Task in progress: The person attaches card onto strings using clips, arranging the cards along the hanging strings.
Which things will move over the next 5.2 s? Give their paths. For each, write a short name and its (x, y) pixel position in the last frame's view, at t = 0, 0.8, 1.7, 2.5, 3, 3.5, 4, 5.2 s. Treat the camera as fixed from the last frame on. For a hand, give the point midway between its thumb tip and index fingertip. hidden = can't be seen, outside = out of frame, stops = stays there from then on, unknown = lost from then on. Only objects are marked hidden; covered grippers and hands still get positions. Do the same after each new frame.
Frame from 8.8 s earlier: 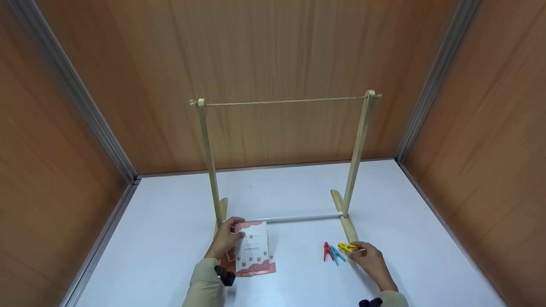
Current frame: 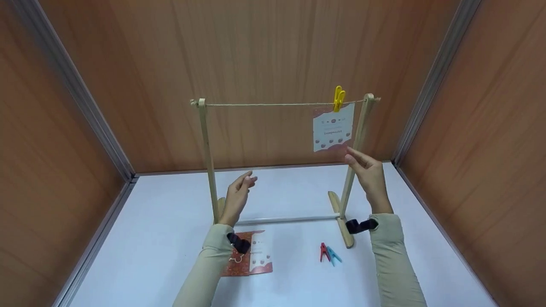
left hand: (246, 174) (233, 217) (231, 233) (231, 242) (231, 242) (231, 244) (231, 244) (227, 242)
right hand: (344, 152) (338, 202) (333, 240) (329, 256) (328, 259) (328, 260) (329, 261) (329, 256)

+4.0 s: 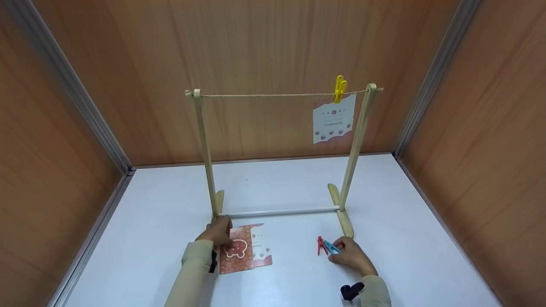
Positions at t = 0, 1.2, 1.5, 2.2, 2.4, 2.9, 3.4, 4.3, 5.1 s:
red card with bear drawing: (236, 249) (237, 251) (237, 251) (240, 248) (242, 249) (248, 247) (256, 242) (267, 219) (274, 198)
light blue clothespin: (331, 247) (330, 246) (331, 244) (330, 245) (330, 243) (331, 241) (330, 238) (325, 223) (317, 198)
left hand: (229, 238) (225, 235) (225, 232) (228, 226) (231, 225) (238, 225) (243, 218) (249, 199) (255, 179)
right hand: (328, 254) (328, 249) (329, 246) (331, 243) (331, 239) (332, 235) (330, 230) (323, 218) (316, 192)

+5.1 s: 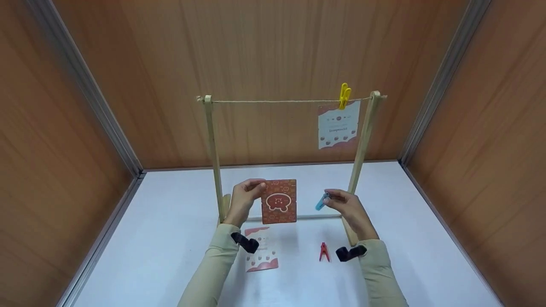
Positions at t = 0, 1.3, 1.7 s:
red card with bear drawing: (279, 201) (287, 167) (291, 157)
light blue clothespin: (322, 202) (313, 159) (313, 143)
left hand: (262, 183) (269, 148) (272, 139)
right hand: (320, 196) (313, 152) (314, 136)

